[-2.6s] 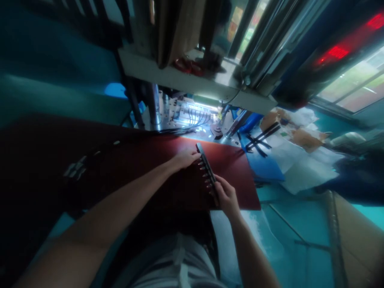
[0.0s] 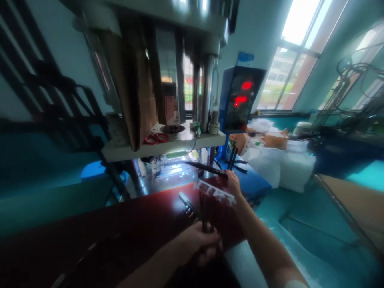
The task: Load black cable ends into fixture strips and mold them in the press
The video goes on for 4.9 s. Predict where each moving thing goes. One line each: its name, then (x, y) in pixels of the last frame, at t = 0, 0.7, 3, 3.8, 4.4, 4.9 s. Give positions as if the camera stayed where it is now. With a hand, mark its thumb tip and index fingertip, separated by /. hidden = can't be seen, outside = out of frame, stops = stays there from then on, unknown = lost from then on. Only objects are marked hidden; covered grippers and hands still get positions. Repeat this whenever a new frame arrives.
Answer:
black fixture strip: (191, 207) (191, 207) (203, 205) (200, 204) (185, 161) hidden
black fixture strip: (207, 168) (232, 198) (217, 191) stops
bundle of black cables: (206, 226) (217, 240) outside hidden hidden hidden
bundle of black cables: (177, 224) (177, 224) hidden outside (186, 204) (182, 192)
left hand: (220, 229)/(219, 241) (227, 241)/(225, 254) (9, 189)/(4, 199) outside (191, 192)/(192, 198) (185, 181)/(187, 184)
right hand: (226, 168)/(224, 170) (244, 203)/(242, 201) (229, 219)/(219, 213) (223, 210)/(218, 209) (189, 157)/(190, 157) unknown

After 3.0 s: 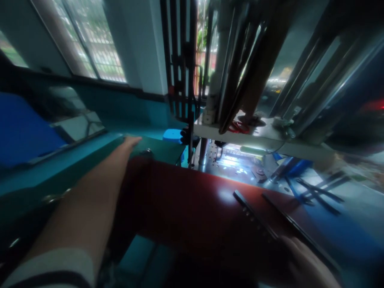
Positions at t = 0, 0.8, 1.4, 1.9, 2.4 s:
black fixture strip: (257, 218) (259, 216) (246, 159) hidden hidden
bundle of black cables: hidden outside (241, 206) (240, 191) (239, 198)
left hand: (147, 134)/(144, 139) outside (253, 199)/(252, 205) (247, 182)/(249, 187) (235, 172)/(237, 171)
right hand: (290, 259)/(275, 240) (291, 245)/(282, 238) (253, 158)/(254, 158) unknown

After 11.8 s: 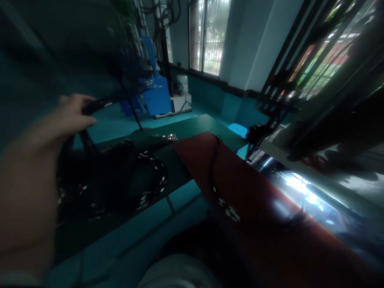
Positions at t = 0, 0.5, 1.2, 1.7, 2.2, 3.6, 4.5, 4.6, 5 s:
bundle of black cables: hidden (274, 212) outside outside outside outside outside outside outside

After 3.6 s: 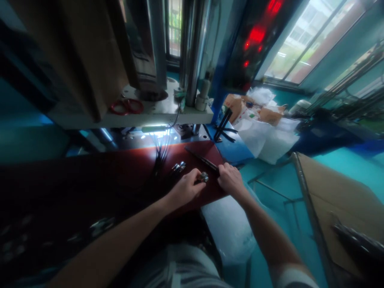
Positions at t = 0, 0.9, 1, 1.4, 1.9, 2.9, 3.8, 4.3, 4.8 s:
bundle of black cables: (195, 181) (194, 179) (194, 179) (191, 173) (194, 174) (193, 170) (191, 168) stops
left hand: (205, 183)/(202, 182) (206, 181)/(203, 186) (206, 181)/(203, 186) (206, 174)/(202, 176) (207, 177)/(203, 180) (204, 171)/(199, 173) (204, 167)/(203, 169) (201, 162)/(198, 163) (203, 164)/(199, 164)
right hand: (221, 175)/(219, 173) (212, 173)/(203, 171) (211, 173)/(203, 172) (211, 174)/(205, 169) (215, 175)/(209, 167) stops

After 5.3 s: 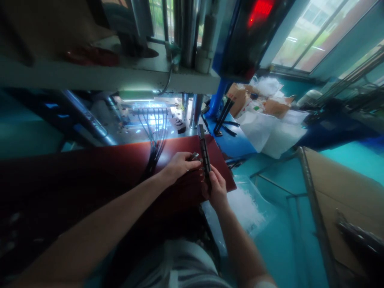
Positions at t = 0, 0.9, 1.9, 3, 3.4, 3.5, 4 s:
black fixture strip: (205, 157) (197, 156) (202, 159) (199, 159) stops
bundle of black cables: (188, 163) (185, 163) (184, 162) (175, 156) (176, 157) (180, 161) (177, 161)
left hand: (203, 162)/(199, 164) (199, 163)/(194, 165) (197, 157)/(196, 158) (189, 149)/(186, 150) (191, 150)/(188, 156) (196, 155)/(192, 156) (190, 152)/(186, 156)

